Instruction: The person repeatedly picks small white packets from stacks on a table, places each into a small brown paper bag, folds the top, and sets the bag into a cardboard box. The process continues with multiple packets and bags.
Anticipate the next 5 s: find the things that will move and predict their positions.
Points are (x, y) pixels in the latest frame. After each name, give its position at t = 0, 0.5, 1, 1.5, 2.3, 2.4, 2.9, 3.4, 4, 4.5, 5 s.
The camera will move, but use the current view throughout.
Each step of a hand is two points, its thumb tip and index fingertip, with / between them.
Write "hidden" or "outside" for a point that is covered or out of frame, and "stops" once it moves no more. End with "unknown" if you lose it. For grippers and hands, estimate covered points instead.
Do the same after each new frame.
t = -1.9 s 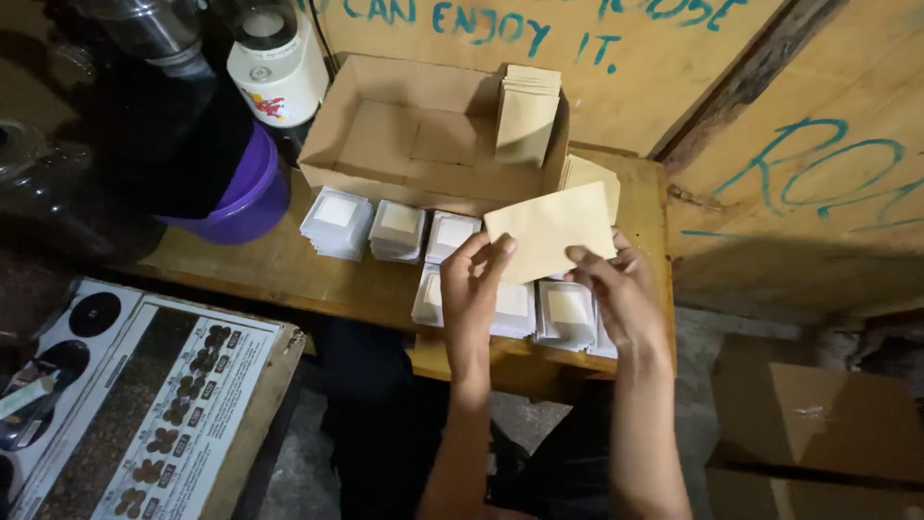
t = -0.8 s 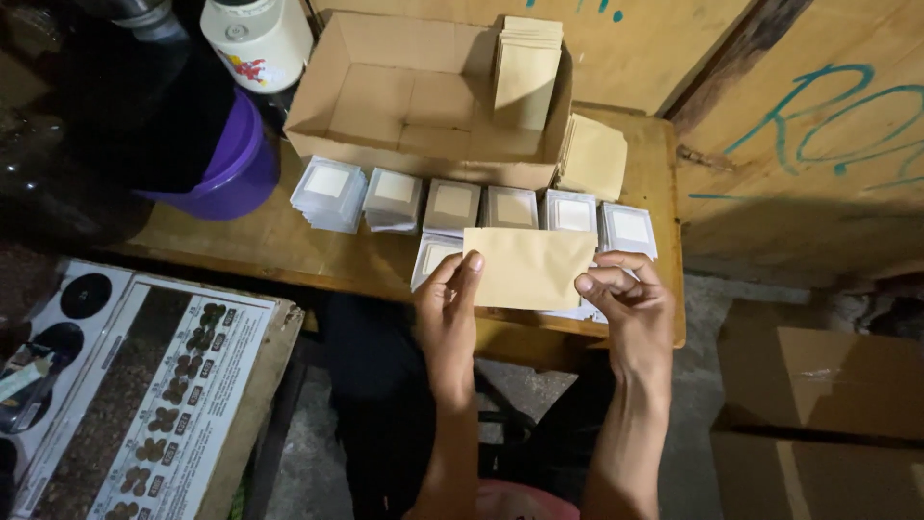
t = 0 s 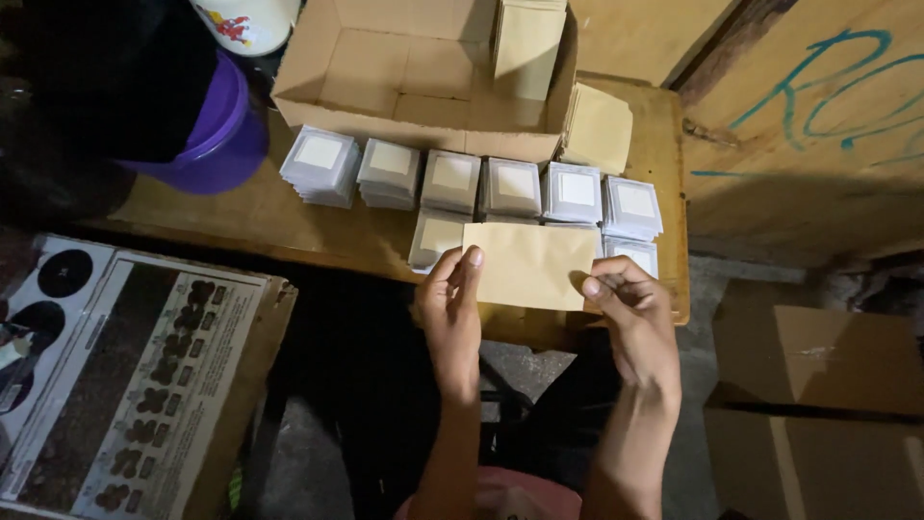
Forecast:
small brown paper bag: (530, 266) (541, 261) (559, 258) (557, 269) (572, 265) (571, 264) (517, 256) (510, 255) (503, 247) (507, 243) (496, 247)
small white packet: (632, 257) (632, 257) (632, 257) (632, 257) (632, 257) (632, 257) (632, 257) (632, 257) (632, 257) (653, 266) (659, 271)
left hand: (477, 254)/(488, 260) (492, 255)/(494, 256) (497, 246)/(508, 252) (501, 245)/(505, 243) (504, 256)/(506, 251) (503, 254)/(505, 249) (545, 264)/(472, 208) (552, 269)/(456, 219) (540, 258)/(449, 215) (546, 253)/(454, 206) (505, 263)/(455, 236)
right hand: (577, 281)/(586, 276) (578, 271)/(577, 276) (610, 270)/(600, 269) (603, 279)/(583, 271) (614, 294)/(604, 259) (607, 295)/(601, 256) (522, 340)/(525, 275) (533, 340)/(538, 282) (624, 276)/(672, 266) (631, 283)/(682, 263) (654, 287)/(672, 279)

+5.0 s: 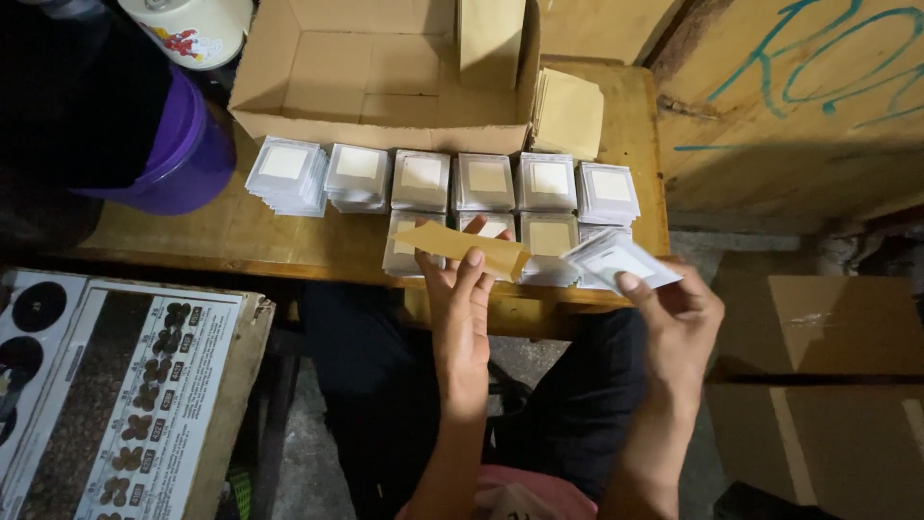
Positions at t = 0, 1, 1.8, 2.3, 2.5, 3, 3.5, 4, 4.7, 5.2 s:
small brown paper bag: (465, 247) (470, 251) (483, 253) (494, 254) (510, 253) (557, 214) (510, 219) (493, 15) (490, 37) (493, 37)
small white packet: (622, 263) (561, 277) (537, 277) hidden hidden hidden hidden hidden hidden hidden
left hand: (474, 263)/(425, 238) (499, 257)/(418, 223) (515, 261)/(428, 230) (524, 259)/(437, 229) (526, 267)/(448, 235) (494, 260)/(468, 233) (491, 194)/(489, 184) outside (462, 21)/(468, 12) (464, 27)/(467, 6)
right hand: (623, 276)/(642, 267) (559, 284)/(562, 276) (542, 287)/(549, 280) (525, 293)/(533, 270) (553, 288)/(553, 275) (612, 216)/(626, 196) (537, 202)/(537, 173) outside (532, 7)/outside (536, 4)/outside

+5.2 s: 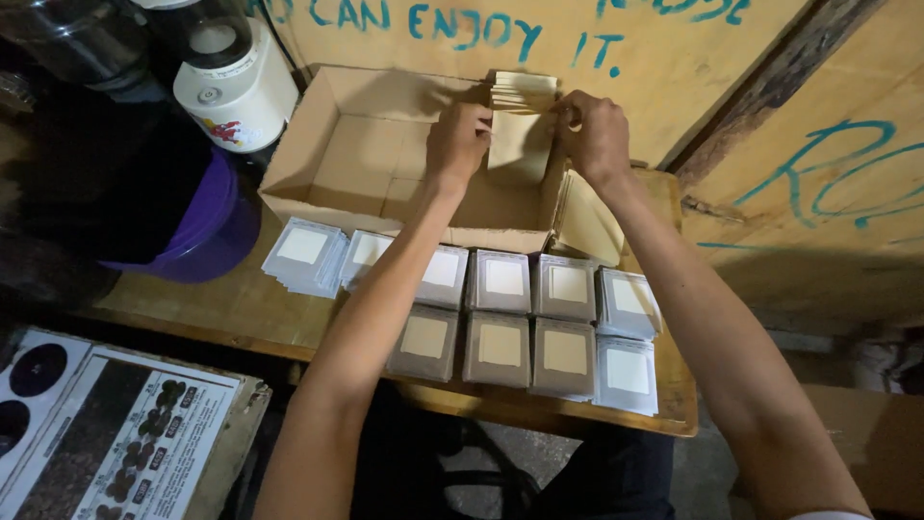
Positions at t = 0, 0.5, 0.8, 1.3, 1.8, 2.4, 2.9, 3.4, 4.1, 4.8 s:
small brown paper bag: (588, 220) (588, 220) (588, 220) (588, 220) (648, 213) (535, 362) (530, 390) (520, 396) (515, 402) (530, 411)
left hand: (493, 134)/(497, 115) (481, 137)/(475, 114) (478, 147)/(470, 125) (460, 239)/(454, 214) (466, 303)/(462, 268) (480, 370)/(477, 366) (470, 385)/(475, 390) (460, 390)/(468, 395) (455, 389)/(463, 386) (463, 400)/(471, 405)
right hand: (565, 119)/(555, 111) (596, 129)/(598, 120) (633, 176)/(641, 186) (616, 231)/(646, 221) (662, 210)/(664, 204) (605, 376)/(618, 367) (578, 406)/(610, 373) (575, 412)/(610, 390) (561, 427)/(586, 409) (589, 422)/(587, 420)

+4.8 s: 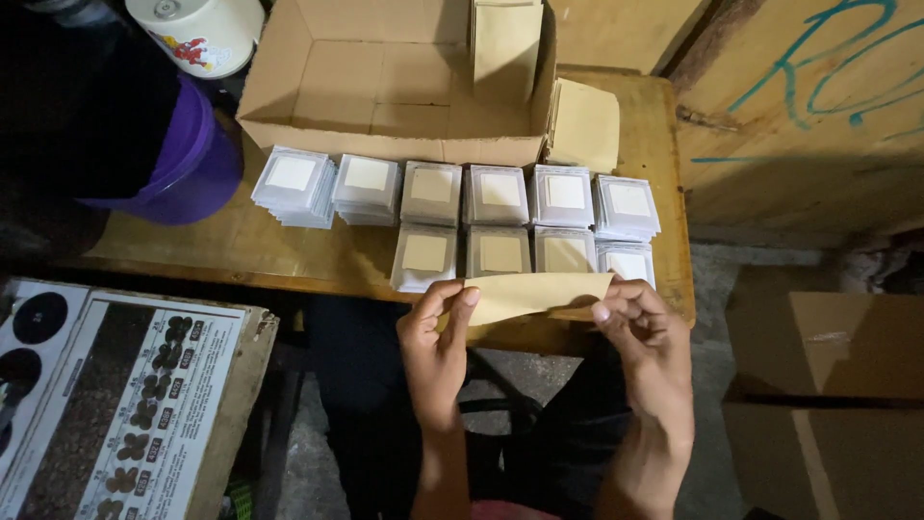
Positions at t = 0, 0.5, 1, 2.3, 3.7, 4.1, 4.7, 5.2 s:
small brown paper bag: (536, 295) (557, 296) (535, 310) (480, 250) (475, 201) (487, 182) (493, 171) (491, 171)
small white packet: (625, 267) (625, 267) (625, 267) (625, 267) (664, 261) (626, 220) (589, 186) (582, 182)
left hand: (469, 290)/(477, 295) (488, 296)/(490, 294) (469, 291)/(475, 292) (493, 256)/(422, 226) (466, 189)/(425, 182) (482, 159)/(435, 159) (501, 148)/(433, 152) (498, 145)/(431, 159)
right hand: (594, 298)/(591, 296) (620, 303)/(598, 307) (605, 318)/(589, 326) (544, 315)/(548, 275) (665, 271)/(679, 267) (614, 226)/(636, 209) (584, 196)/(587, 174) (579, 188)/(584, 172)

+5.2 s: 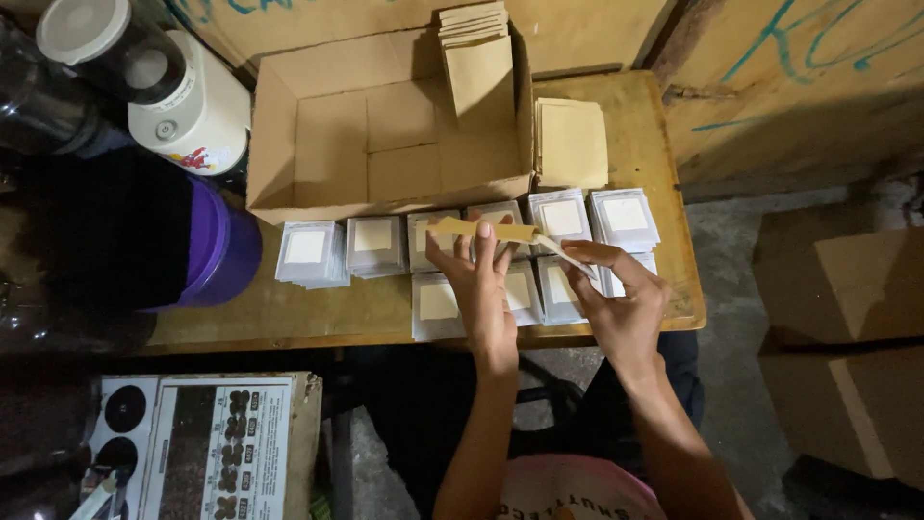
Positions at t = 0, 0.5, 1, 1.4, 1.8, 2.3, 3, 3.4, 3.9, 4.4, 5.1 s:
small brown paper bag: (485, 231) (502, 238) (499, 241) (502, 242) (515, 250) (522, 249) (511, 257) (532, 235) (508, 176) (464, 80) (474, 90)
small white packet: (566, 256) (576, 267) (563, 269) (553, 270) hidden hidden hidden hidden hidden hidden hidden
left hand: (485, 229)/(428, 233) (510, 227)/(448, 225) (502, 228)/(448, 226) (502, 229)/(447, 227) (524, 234)/(455, 230) (536, 239)/(466, 227) (462, 242)/(483, 226) (460, 238)/(413, 197) (464, 166)/(461, 156) (423, 83)/(430, 69) (446, 106)/(444, 87)
right hand: (564, 261)/(566, 251) (549, 255)/(556, 251) (552, 272)/(557, 252) (548, 270)/(544, 256) (535, 281)/(521, 259) (536, 281)/(517, 258) (537, 287)/(573, 242) (563, 239)/(576, 224) (542, 156)/(556, 143) (521, 43)/(503, 54) (517, 79)/(507, 49)

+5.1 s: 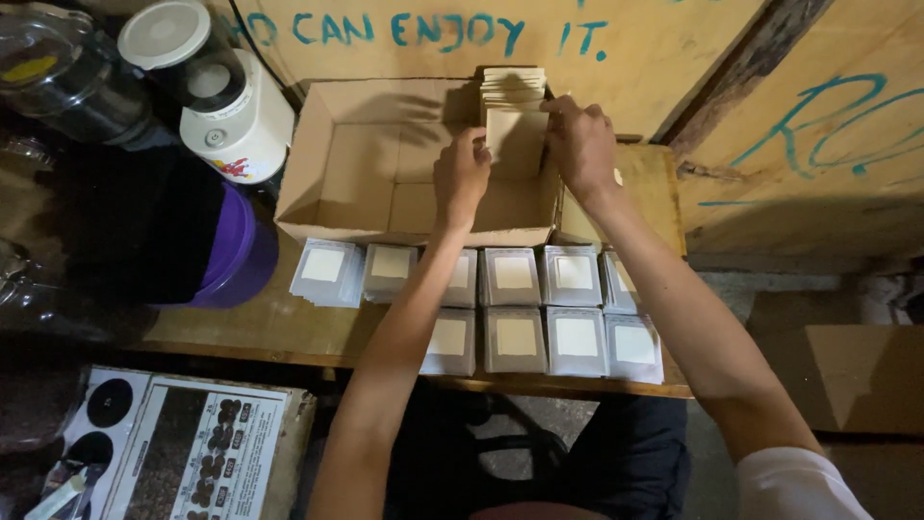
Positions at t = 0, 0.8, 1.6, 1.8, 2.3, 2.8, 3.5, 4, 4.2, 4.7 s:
small brown paper bag: (576, 220) (576, 220) (637, 261) (606, 330) (583, 366) (577, 372) (570, 370) (580, 371) (586, 373) (586, 383)
left hand: (485, 152)/(486, 135) (496, 215)/(491, 188) (560, 320)/(533, 272) (556, 311)/(546, 332) (523, 336)/(520, 352) (515, 336)/(513, 356) (512, 339)/(510, 355) (524, 343)/(519, 362) (528, 345)/(520, 370) (523, 350)/(519, 362)
right hand: (554, 138)/(549, 111) (617, 208)/(645, 198) (625, 277)/(637, 246) (592, 324)/(599, 293) (625, 344)/(654, 323) (607, 351)/(638, 348) (609, 357)/(617, 354) (612, 351)/(616, 346) (623, 345)/(624, 345) (621, 355)/(622, 381)

